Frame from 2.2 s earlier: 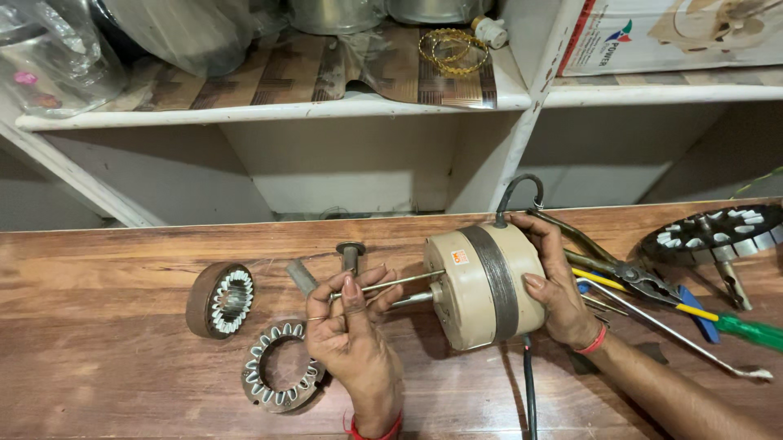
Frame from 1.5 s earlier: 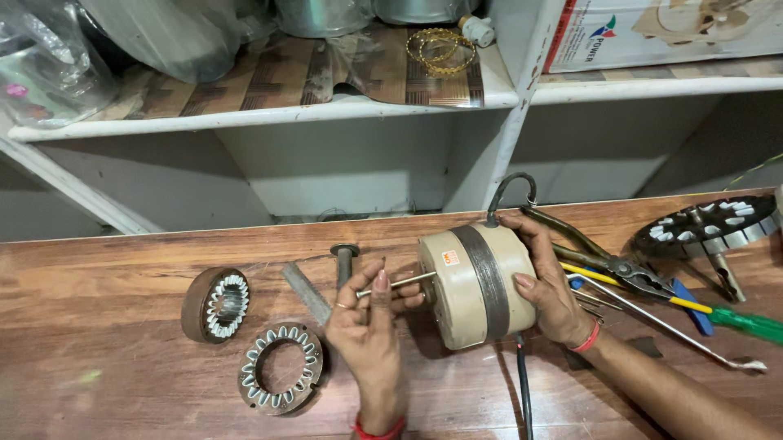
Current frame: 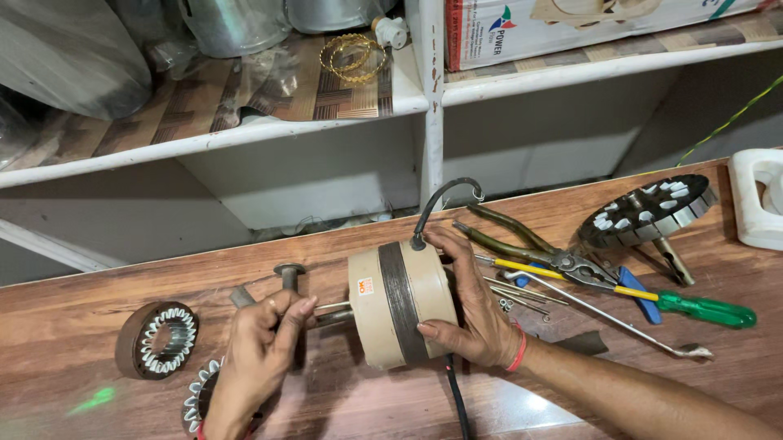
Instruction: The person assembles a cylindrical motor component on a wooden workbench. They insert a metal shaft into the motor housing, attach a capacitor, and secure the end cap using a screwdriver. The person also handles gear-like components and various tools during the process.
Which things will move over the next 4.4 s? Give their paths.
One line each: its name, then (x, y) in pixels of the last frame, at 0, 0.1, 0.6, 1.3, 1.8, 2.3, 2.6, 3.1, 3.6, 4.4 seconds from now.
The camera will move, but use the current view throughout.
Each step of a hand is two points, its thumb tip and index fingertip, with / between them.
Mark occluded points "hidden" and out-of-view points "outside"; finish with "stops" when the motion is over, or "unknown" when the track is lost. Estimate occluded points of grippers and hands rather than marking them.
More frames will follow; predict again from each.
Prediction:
long thin metal bolt: (328, 307) (329, 309) (335, 306) (338, 304) (338, 297) (332, 296) (340, 297) (341, 297) hidden hidden
left hand: (305, 305)/(309, 321) (308, 311)/(314, 309) (314, 311)/(316, 306) (316, 307)/(323, 310) (316, 303)/(322, 304) (323, 305)/(324, 298) (327, 296)/(331, 309) (335, 288)/(341, 293) (302, 296)/(307, 298) (337, 293)/(337, 297)
right hand: (424, 330)/(431, 234) (422, 333)/(429, 236) (423, 329)/(431, 235) (424, 326)/(434, 235) (421, 376)/(432, 239) (408, 373)/(434, 236) (410, 371)/(434, 235) stops

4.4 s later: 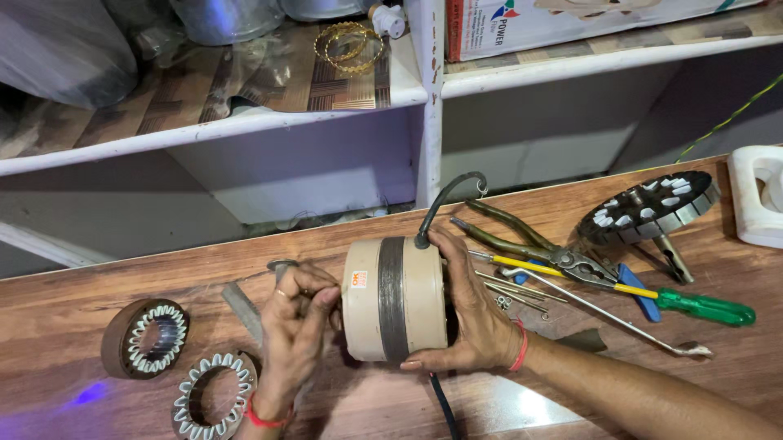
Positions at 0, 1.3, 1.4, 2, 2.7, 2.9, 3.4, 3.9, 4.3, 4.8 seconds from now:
long thin metal bolt: hidden (338, 288) (339, 288) (340, 282) hidden hidden hidden (448, 251) stops
small metal nut: hidden hidden hidden hidden (493, 318) (496, 320) (479, 285) (460, 247) (457, 247) (455, 251)
left hand: (332, 290)/(332, 293) (325, 275)/(324, 280) (327, 277)/(325, 283) (333, 273)/(330, 289) (415, 303)/(401, 241) (400, 276)/(397, 233) (401, 264)/(391, 229) stops
right hand: (409, 368)/(432, 233) (410, 365)/(431, 229) (408, 364)/(430, 230) (409, 360)/(434, 228) (506, 316)/(494, 301) (504, 341)/(493, 324) (499, 308)/(491, 300) (465, 240)/(470, 245) (464, 253)/(474, 247) (466, 261)/(464, 241)

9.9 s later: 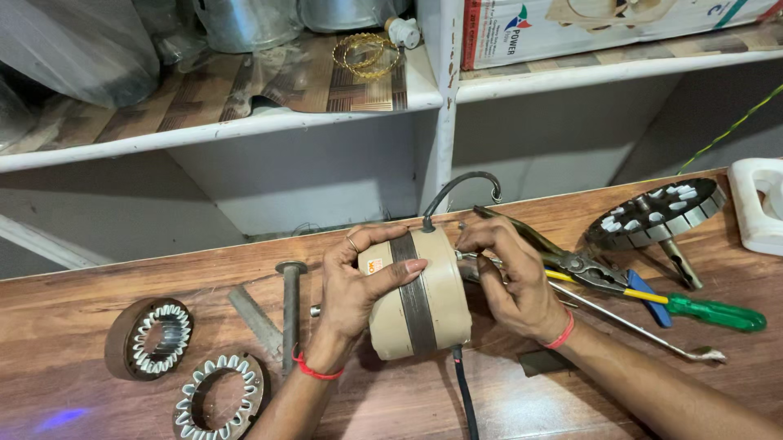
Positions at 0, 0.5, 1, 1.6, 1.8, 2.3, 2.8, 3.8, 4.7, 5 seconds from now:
beige cylindrical motor: (415, 293) (413, 293) (415, 293) (409, 273) (412, 277) (414, 274) (417, 269) (433, 246) stops
long thin metal bolt: hidden (512, 295) (502, 293) (431, 307) (425, 294) (419, 282) (354, 272) (347, 267) (359, 290) (353, 296)
black and white capacitor: hidden hidden hidden hidden outside outside outside (504, 417) (506, 411) (505, 408)
left hand: (418, 269)/(408, 238) (416, 266)/(406, 235) (391, 245)/(396, 234) (374, 209)/(384, 216) (354, 220)/(383, 225) (391, 257)/(391, 249) (317, 238)/(312, 221) (290, 268)/(297, 272) (306, 284)/(307, 281) (303, 295)/(304, 294)
right hand: (490, 265)/(469, 249) (499, 272)/(494, 266) (502, 274)/(506, 268) (408, 294)/(419, 288) (400, 282)/(407, 274) (414, 279)/(411, 248) (431, 316)/(418, 207) (462, 258)/(448, 182) (469, 253)/(454, 184) (461, 256)/(448, 186)

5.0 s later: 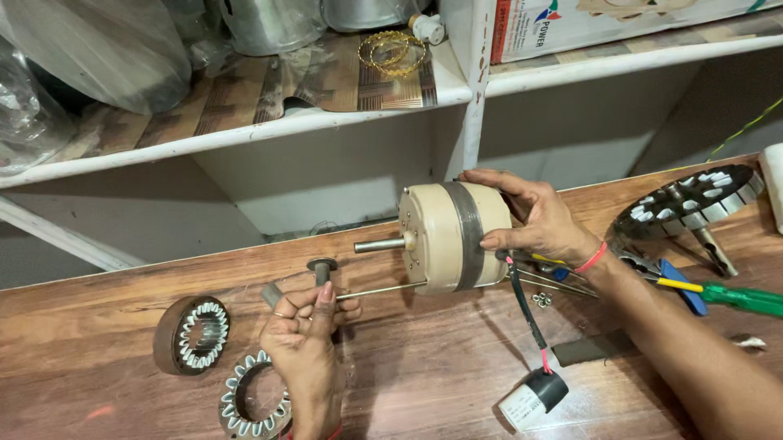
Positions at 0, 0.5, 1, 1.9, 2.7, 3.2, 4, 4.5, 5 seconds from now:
beige cylindrical motor: (455, 237) (440, 242) (445, 246) (444, 240) (440, 242) stops
long thin metal bolt: (377, 290) (367, 302) (379, 299) (380, 297) (391, 297) (393, 297) (387, 298) (383, 293) (366, 264)
black and white capacitor: (532, 398) (533, 396) (529, 394) (529, 394) (529, 394) (529, 394) (529, 394) (529, 394) (517, 381)
left hand: (327, 291)/(328, 289) (363, 309)/(364, 299) (348, 309)/(356, 293) (361, 309)/(361, 298) (377, 297)/(380, 307) (383, 292)/(390, 305) (366, 304)/(370, 304) (362, 297)/(364, 288) (353, 270)/(357, 255)
right hand: (484, 247)/(468, 179) (458, 259)/(453, 183) (477, 248)/(458, 183) (488, 221)/(462, 181) (484, 222)/(460, 180) (482, 221)/(457, 181) (484, 221)/(459, 180) (481, 221)/(458, 181) (460, 241)/(464, 181)

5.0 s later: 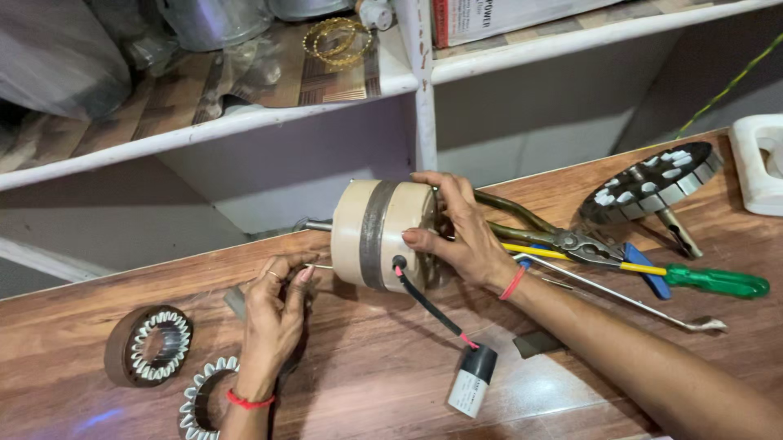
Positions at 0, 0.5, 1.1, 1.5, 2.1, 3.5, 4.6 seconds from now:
beige cylindrical motor: (387, 236) (385, 235) (382, 237) (383, 236) (388, 241) (393, 245) (406, 240)
long thin metal bolt: (318, 266) (317, 266) (314, 268) (323, 270) (339, 295) (388, 327) hidden
left hand: (309, 272)/(313, 257) (304, 262)/(308, 251) (302, 262)/(307, 249) (312, 266)/(310, 256) (327, 304)/(332, 302) (414, 269)/(418, 199) (423, 239)/(416, 179)
right hand: (406, 240)/(417, 177) (439, 202)/(410, 169) (464, 168)/(429, 151) (393, 283)/(412, 172) (420, 262)/(412, 178) (448, 211)/(445, 171) (404, 354)/(379, 328)

